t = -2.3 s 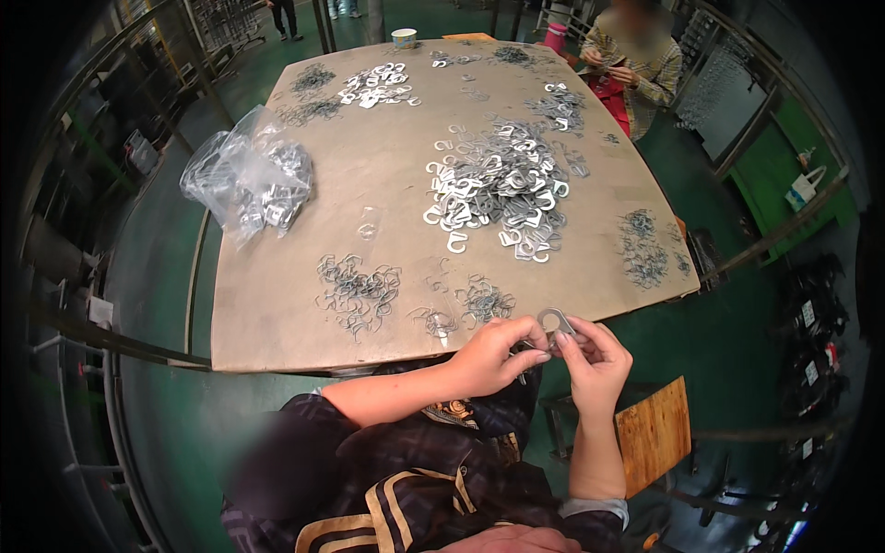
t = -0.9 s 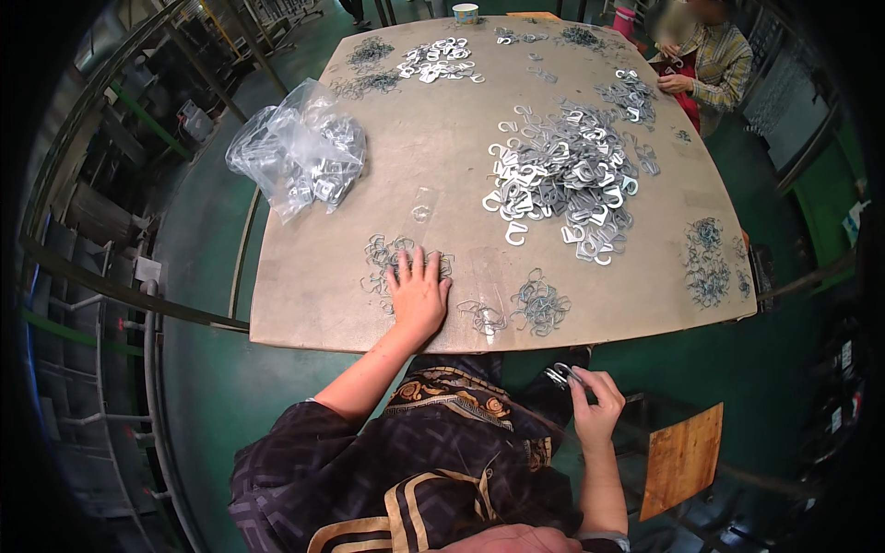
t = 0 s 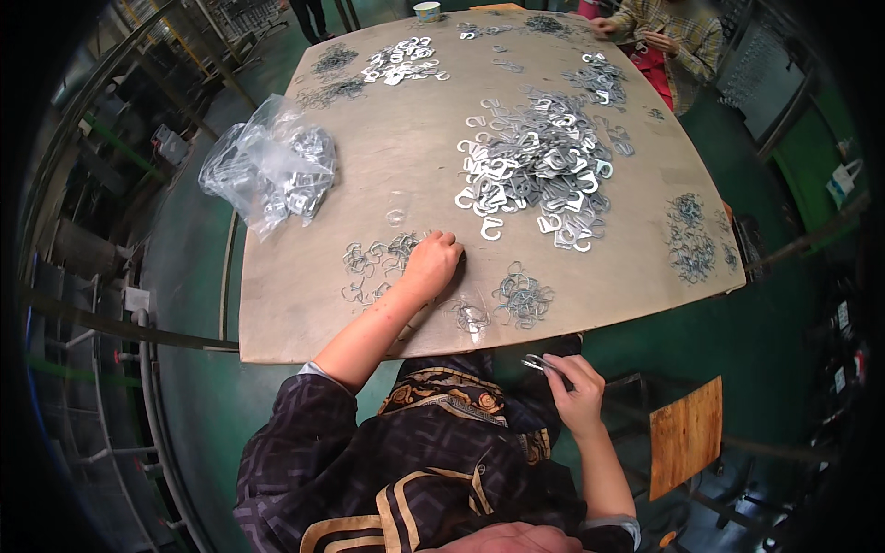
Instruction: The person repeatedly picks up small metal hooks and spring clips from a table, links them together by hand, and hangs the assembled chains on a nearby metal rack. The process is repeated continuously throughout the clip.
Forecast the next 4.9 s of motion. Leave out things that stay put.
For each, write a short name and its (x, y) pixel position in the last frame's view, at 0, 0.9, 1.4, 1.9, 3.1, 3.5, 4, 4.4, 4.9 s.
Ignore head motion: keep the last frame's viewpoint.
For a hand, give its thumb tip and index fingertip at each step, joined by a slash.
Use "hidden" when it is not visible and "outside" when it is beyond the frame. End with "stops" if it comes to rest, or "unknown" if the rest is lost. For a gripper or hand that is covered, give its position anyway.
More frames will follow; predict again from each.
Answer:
chain of linked metal hooks and clips: (538, 364) (530, 358) (531, 356) (541, 357) (536, 379) (544, 380) (541, 368) (538, 367) (546, 362)
flat silver metal hook: hidden hidden hidden hidden (568, 268) (579, 287) (564, 358) (545, 354) hidden
left hand: (450, 257)/(454, 253) (466, 272)/(470, 265) (476, 267)/(470, 264) (532, 362)/(535, 356) (538, 390)/(541, 383) (540, 384)/(543, 378) (539, 375)/(541, 367) (536, 373)/(534, 367) (456, 267)/(455, 261)
right hand: (549, 369)/(550, 357) (540, 366)/(543, 345) (541, 364)/(548, 341) (542, 365)/(554, 335) (565, 281)/(572, 273) (589, 284)/(589, 285) (568, 341)/(568, 342) (554, 364)/(556, 338) (556, 367)/(556, 347)

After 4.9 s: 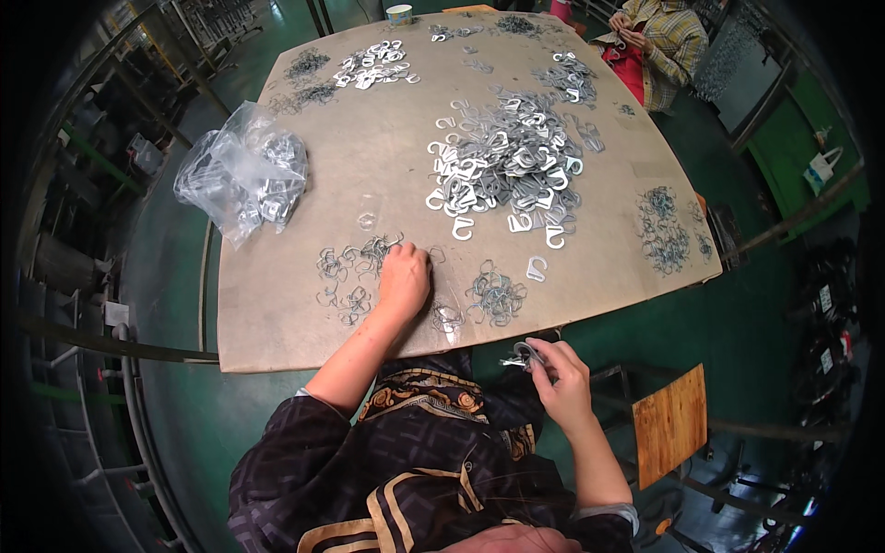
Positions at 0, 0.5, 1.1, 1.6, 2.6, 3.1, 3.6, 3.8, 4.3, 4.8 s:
flat silver metal hook: (536, 270) (536, 270) (536, 270) (536, 270) (537, 269) (548, 257) (526, 339) (523, 345) hidden hidden
small wire spring clip: (437, 256) hidden hidden (475, 293) hidden hidden hidden hidden hidden hidden
small wire spring clip: hidden hidden hidden (443, 254) (443, 254) (443, 254) (443, 254) (443, 254) (443, 254) (521, 348)
left hand: (429, 269)/(428, 262) (431, 278)/(427, 279) (420, 265)/(417, 261) (464, 298)/(468, 293) (514, 371)/(513, 365) (511, 369)/(509, 365) (518, 363)/(515, 356) (512, 366)/(512, 359) (436, 264)/(433, 263) (515, 354)/(516, 349)
right hand: (533, 363)/(531, 343) (530, 365)/(528, 341) (531, 365)/(531, 340) (529, 358)/(536, 337) (534, 289)/(543, 271) (545, 266)/(549, 265) (534, 342)/(531, 342) (529, 353)/(531, 349) (529, 357)/(529, 350) (520, 360)/(523, 353)

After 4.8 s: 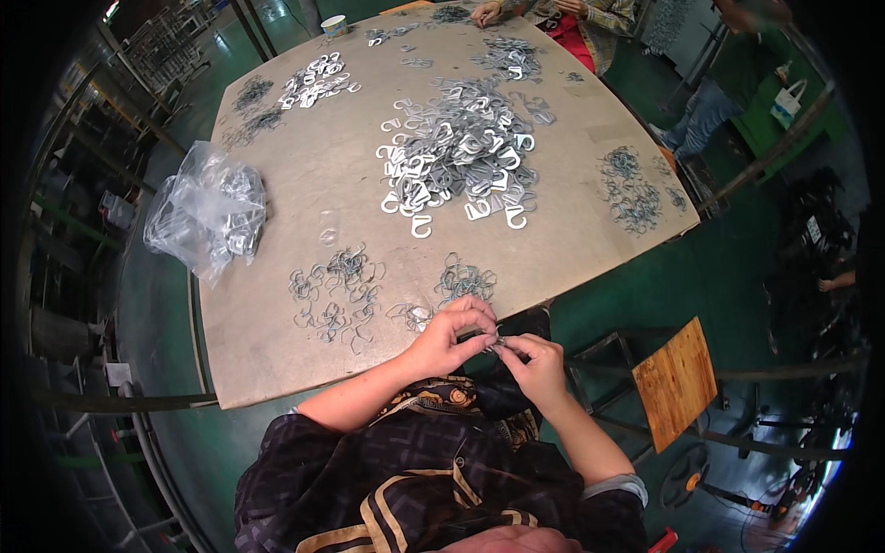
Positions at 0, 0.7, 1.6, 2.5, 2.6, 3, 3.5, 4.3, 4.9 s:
chain of linked metal hooks and clips: (498, 341) (491, 359) (500, 355) (485, 342) (486, 338) (492, 338) (485, 339) (490, 333) (496, 352)
flat silver metal hook: (516, 217) (516, 217) (514, 288) hidden hidden hidden hidden hidden hidden
left hand: (491, 342)/(491, 337) (485, 362)/(486, 358) (494, 361)/(494, 353) (364, 267)/(357, 252) (376, 266)/(377, 254) (346, 253)/(352, 245) (395, 270)/(389, 264) (484, 332)/(487, 331) (494, 357)/(496, 353)
right hand: (499, 348)/(501, 339) (513, 224)/(506, 211) (513, 288)/(519, 281) (508, 339)/(505, 325) (508, 336)/(505, 324) (508, 339)/(505, 326) (504, 341)/(502, 323) (492, 342)/(497, 313) (506, 210)/(512, 185)

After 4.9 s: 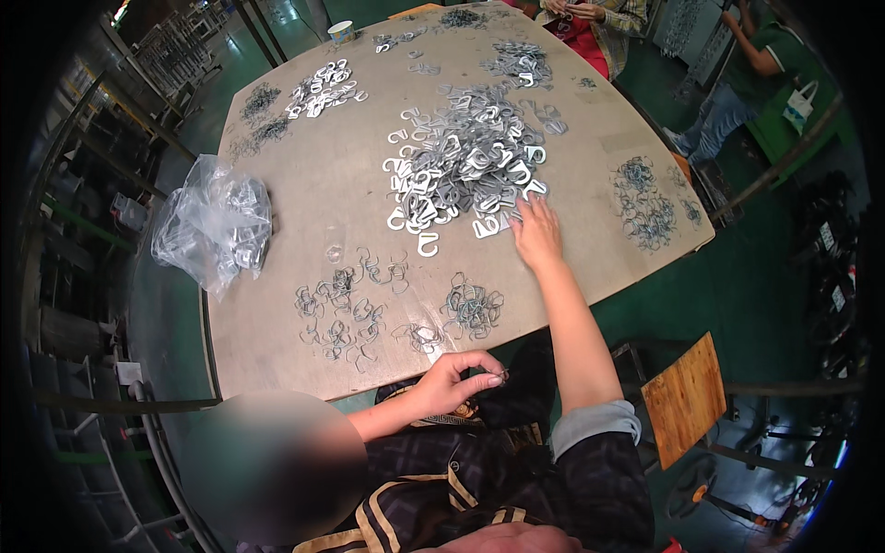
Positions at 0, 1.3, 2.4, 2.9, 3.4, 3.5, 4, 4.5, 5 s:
chain of linked metal hooks and clips: (501, 376) (501, 370) (500, 360) (505, 365) (501, 369) (506, 371) (506, 369) (503, 356) (501, 358)
flat silver metal hook: hidden (527, 274) (527, 274) (527, 274) (527, 274) (528, 270) (522, 305) (494, 353) hidden
left hand: (498, 381)/(500, 377) (501, 377)/(500, 371) (489, 371)/(490, 362) (501, 373)/(499, 366) (496, 372)/(493, 368) (498, 374)/(496, 370) (502, 376)/(499, 370) (501, 374)/(498, 365) (381, 286)/(380, 279)
right hand: (515, 225)/(521, 199) (511, 355)/(504, 330) (502, 365)/(510, 342) (508, 370)/(516, 347) (550, 301)/(547, 283) (540, 284)/(535, 262) (532, 297)/(539, 294) (510, 350)/(518, 349) (517, 359)/(525, 352)

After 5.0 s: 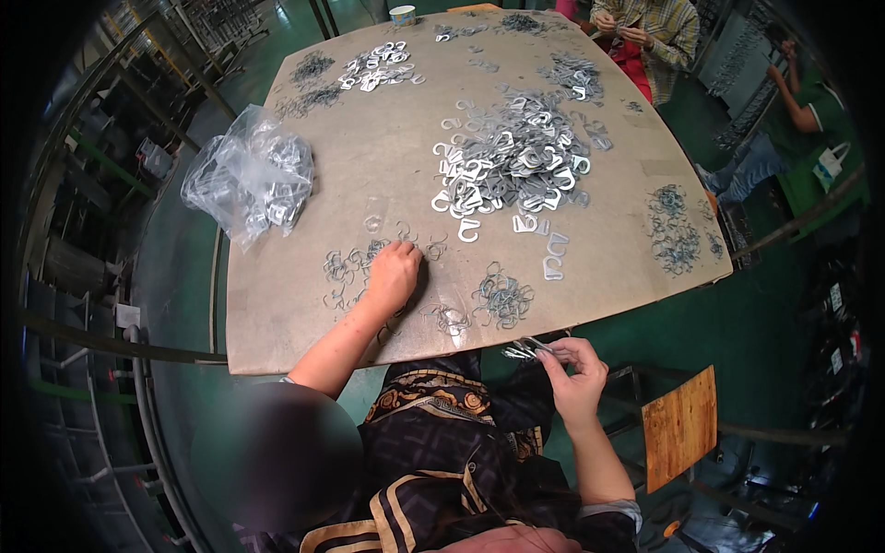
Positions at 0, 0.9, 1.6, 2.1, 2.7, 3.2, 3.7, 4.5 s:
flat silver metal hook: (553, 268) (553, 268) (566, 264) (530, 333) hidden hidden hidden hidden
left hand: (415, 262)/(416, 256) (515, 358)/(518, 352) (527, 363)/(530, 358) (524, 354)/(522, 351) (513, 360)/(518, 348) (413, 264)/(422, 244) (428, 271)/(441, 248) (409, 255)/(411, 245)
right hand: (543, 353)/(551, 347) (552, 335)/(562, 318) (566, 275)/(570, 275) (544, 332)/(544, 334) (531, 352)/(530, 344) stops

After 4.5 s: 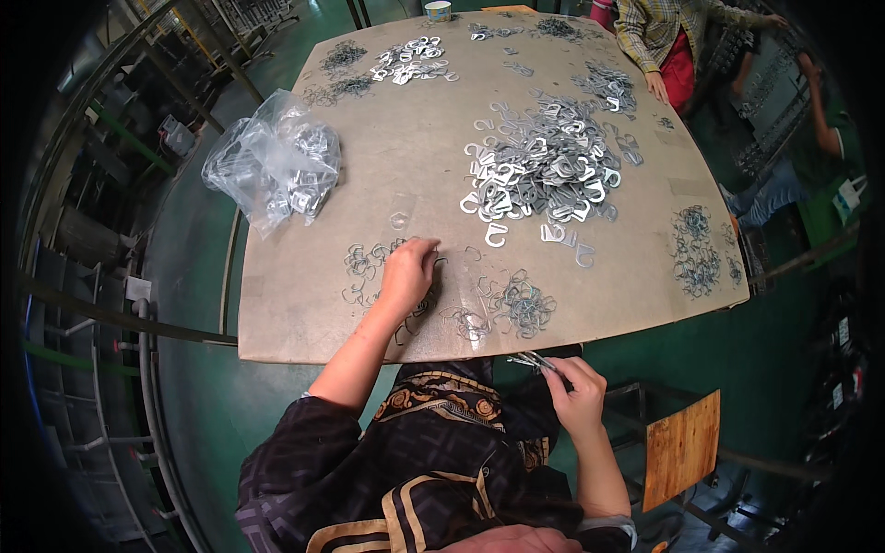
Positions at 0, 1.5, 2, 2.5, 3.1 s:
chain of linked metal hooks and clips: (531, 361) (539, 360) (544, 378) (540, 361) (536, 357)
flat silver metal hook: (585, 256) (585, 256) (581, 251) (555, 312) (540, 341)
left hand: (433, 255)/(436, 245) (536, 359)/(536, 355) (538, 382)/(537, 376) (536, 365)/(535, 361) (528, 362)/(525, 357)
right hand: (549, 368)/(551, 361) (535, 368)/(540, 361) (576, 262)/(589, 239) (565, 314)/(565, 311) (548, 348)/(552, 344)

